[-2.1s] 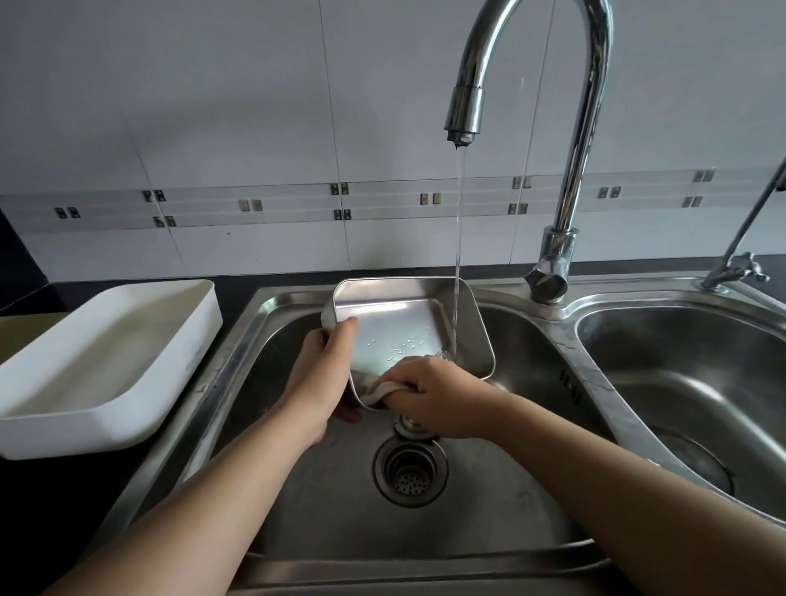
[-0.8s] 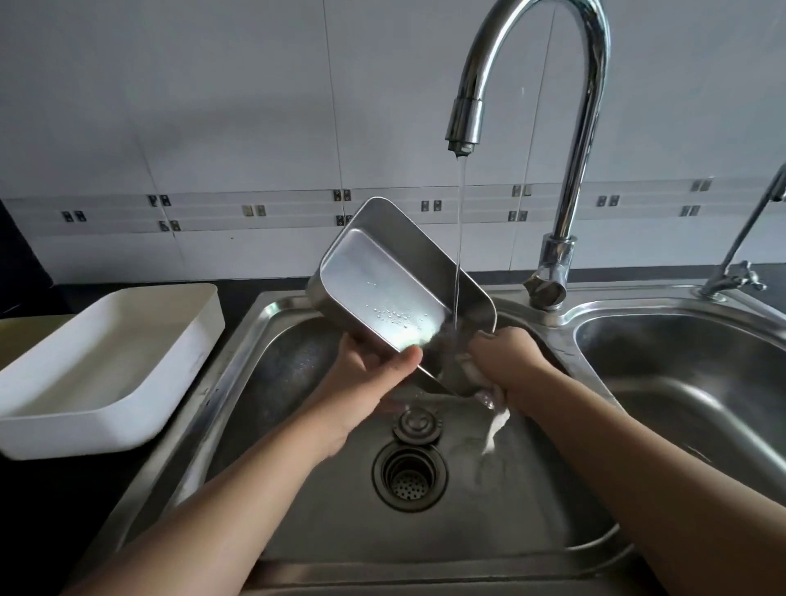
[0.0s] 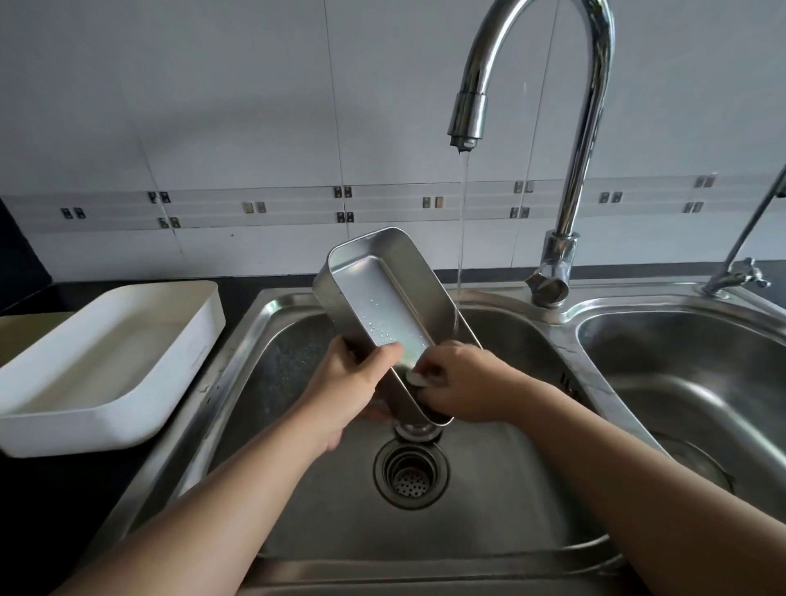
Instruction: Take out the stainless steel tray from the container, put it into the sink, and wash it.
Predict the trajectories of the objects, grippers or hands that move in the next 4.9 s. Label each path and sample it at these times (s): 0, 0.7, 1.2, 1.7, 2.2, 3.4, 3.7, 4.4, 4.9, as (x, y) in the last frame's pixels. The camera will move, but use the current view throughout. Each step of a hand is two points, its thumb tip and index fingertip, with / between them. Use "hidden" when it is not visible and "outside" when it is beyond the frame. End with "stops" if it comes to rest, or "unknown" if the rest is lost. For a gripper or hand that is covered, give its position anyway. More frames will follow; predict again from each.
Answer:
stainless steel tray: (395, 322) (392, 331) (397, 337) (447, 394) (380, 362) (411, 378) (416, 407) (423, 400) (410, 386)
small white dishcloth: (419, 379) (421, 396) (434, 388) (468, 334) (499, 397) (515, 419) (502, 405) (451, 311) (435, 306)
left hand: (401, 346)/(385, 352) (393, 342)/(378, 351) (385, 323)/(373, 346) (414, 344)/(402, 373) (401, 348)/(355, 341) (467, 448)/(434, 437) (422, 360)/(387, 395) (403, 332)/(400, 380) (395, 331)/(390, 369)
right hand: (418, 389)/(415, 376) (423, 400)/(409, 400) (442, 385)/(425, 379) (475, 332)/(460, 330) (492, 365)/(475, 370) (460, 377)/(471, 382) (462, 309)/(473, 356) (426, 318)/(427, 328) (425, 309)/(413, 314)

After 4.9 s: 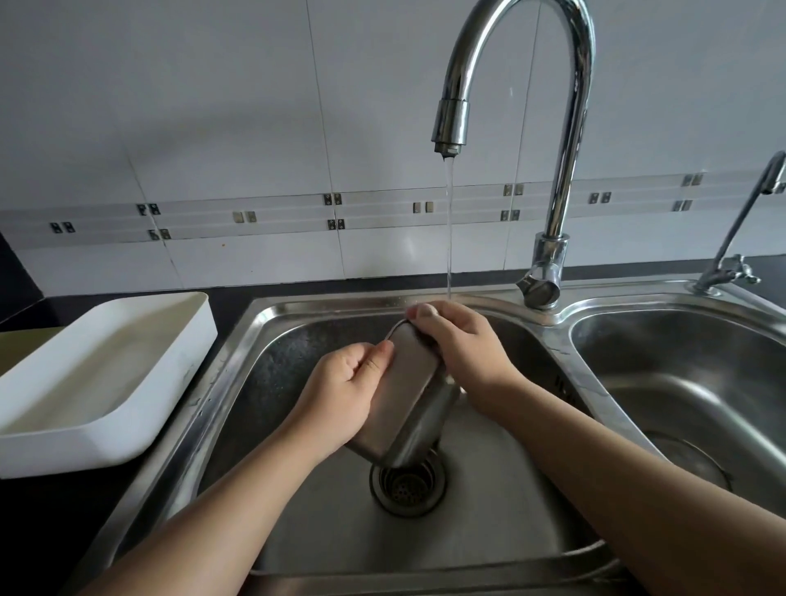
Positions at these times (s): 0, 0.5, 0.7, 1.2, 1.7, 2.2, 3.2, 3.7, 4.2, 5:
stainless steel tray: (403, 393) (419, 392) (413, 387) (412, 375) (423, 369) (417, 401) (403, 408) (414, 376) (408, 399) (415, 368)
small white dishcloth: (426, 312) (462, 326) (448, 310) (468, 307) (501, 389) (505, 319) (438, 311) (481, 386) (475, 317) (476, 391)
left hand: (386, 339)/(383, 376) (385, 336)/(378, 381) (383, 334)/(388, 380) (366, 324)/(347, 375) (371, 322)/(354, 374) (409, 350)/(392, 390) (386, 346)/(375, 390) (378, 338)/(387, 369) (429, 388)/(401, 342) (409, 394)/(384, 353)
right hand: (415, 316)/(404, 320) (444, 330)/(439, 347) (433, 312)/(419, 321) (452, 303)/(440, 318) (482, 325)/(475, 333) (474, 317)/(479, 327) (425, 311)/(425, 300) (476, 311)/(465, 318) (454, 307)/(457, 316) (466, 292)/(446, 308)

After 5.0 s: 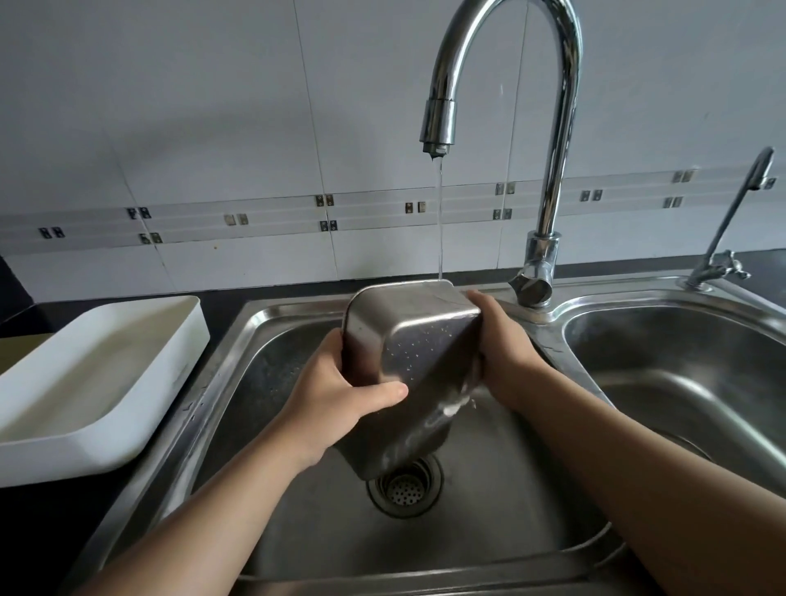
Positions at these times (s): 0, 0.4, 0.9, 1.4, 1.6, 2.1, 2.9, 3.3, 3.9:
stainless steel tray: (408, 369) (400, 360) (420, 387) (392, 383) (391, 371) (411, 359) (398, 346) (390, 357) (398, 348)
small white dishcloth: (469, 391) (466, 362) (462, 326) (399, 291) (405, 290) (491, 392) (481, 307) (410, 311) (451, 312)
left hand: (402, 395)/(377, 355) (382, 371)/(360, 333) (397, 406)/(364, 356) (399, 401)/(361, 367) (401, 398)/(362, 358) (387, 371)/(353, 356) (366, 338)/(358, 352) (370, 341)/(364, 365) (373, 335)/(367, 347)
right hand: (458, 292)/(439, 308) (442, 310)/(422, 330) (438, 315)/(459, 348) (389, 319)/(380, 308) (393, 318)/(387, 302) (479, 307)/(470, 319) (491, 303)/(482, 312) (403, 329)/(395, 313) (437, 311)/(451, 294)

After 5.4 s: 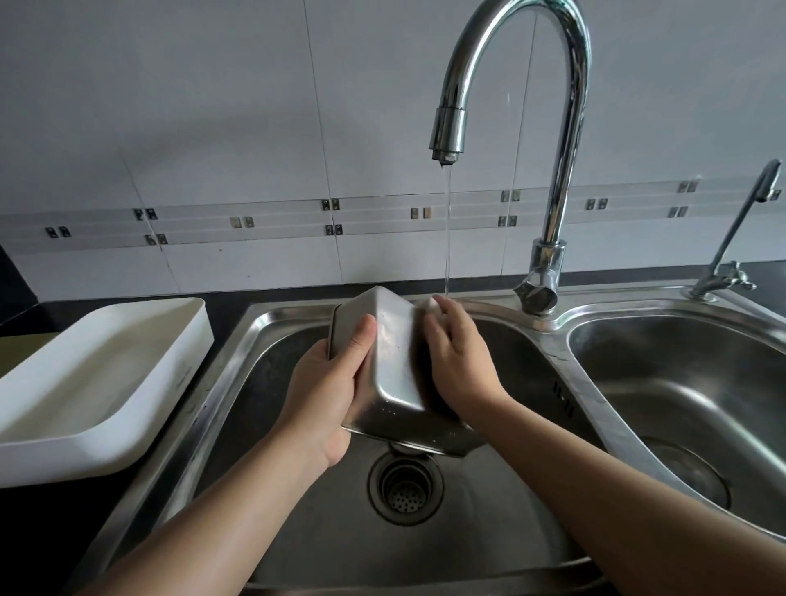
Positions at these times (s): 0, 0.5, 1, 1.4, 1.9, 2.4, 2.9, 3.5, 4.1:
stainless steel tray: (403, 369) (377, 349) (391, 335) (398, 358) (359, 404) (327, 402) stops
small white dishcloth: (436, 311) (378, 320) (482, 403) (496, 422) (521, 427) (518, 429) (544, 454) hidden hidden
left hand: (378, 325)/(385, 336) (323, 293)/(345, 311) (298, 295)/(336, 302) (305, 311)/(335, 330) (328, 319)/(325, 335) (299, 324)/(279, 354) (300, 322)/(284, 344) (303, 323)/(290, 347) (304, 329)/(281, 357)
right hand: (427, 310)/(426, 298) (378, 338)/(371, 310) (480, 315)/(459, 326) (469, 326)/(449, 333) (474, 364)/(473, 380) (469, 384)/(478, 386) (478, 399)/(478, 412) (478, 417)/(489, 433) (474, 507)/(493, 509)

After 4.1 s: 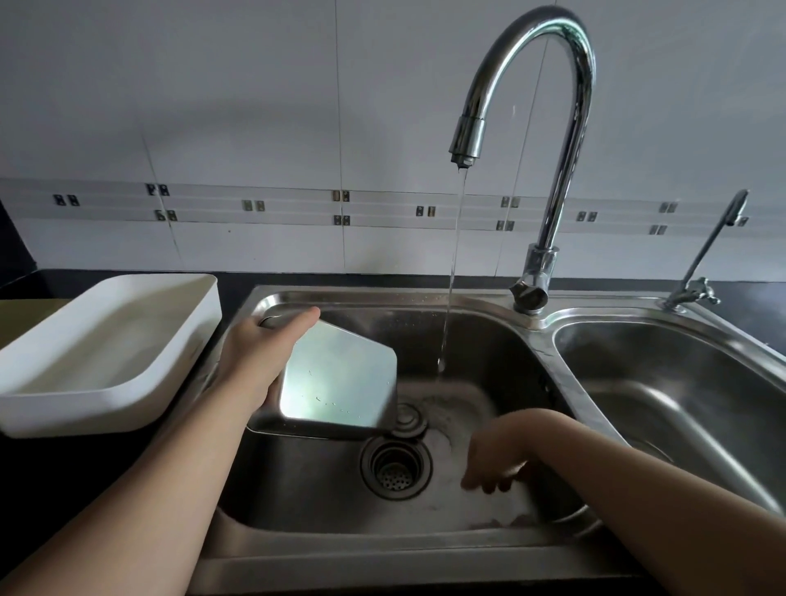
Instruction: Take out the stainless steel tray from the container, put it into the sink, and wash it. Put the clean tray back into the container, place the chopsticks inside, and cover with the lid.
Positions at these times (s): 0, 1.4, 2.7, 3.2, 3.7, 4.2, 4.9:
stainless steel tray: (332, 377) (338, 381) (399, 367) (371, 337) (321, 340) (263, 322) (40, 270)
left hand: (316, 310)/(293, 334) (321, 308)/(301, 330) (341, 319)/(348, 367) (337, 257)/(349, 309) (268, 348)/(289, 317) (177, 338)/(193, 267) outside
right hand: (462, 483)/(478, 487) (512, 288)/(504, 303) (445, 327)/(447, 341) (354, 367)/(396, 303) (328, 339)/(333, 292) (348, 320)/(343, 337) (154, 269)/(143, 273)

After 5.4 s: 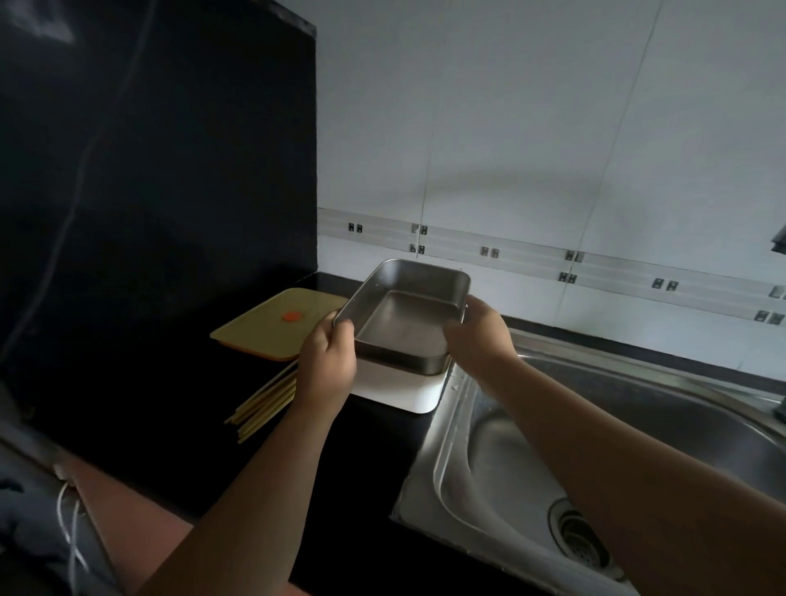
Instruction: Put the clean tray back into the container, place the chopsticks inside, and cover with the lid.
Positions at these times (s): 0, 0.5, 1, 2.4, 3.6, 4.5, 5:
stainless steel tray: (405, 316) (405, 333) (406, 336) (414, 335) stops
bundle of wooden chopsticks: (267, 402) (267, 402) (267, 402) (302, 374) hidden (287, 298) (397, 272)
left hand: (343, 325)/(358, 326) (338, 338)/(347, 316) (333, 340)/(344, 320) (308, 386)/(287, 374) (307, 359)/(293, 327) (313, 303)/(304, 310) (404, 285)/(392, 291)
right hand: (453, 328)/(450, 301) (453, 347)/(446, 342) (451, 352)/(450, 349) (424, 390)/(426, 360) stops

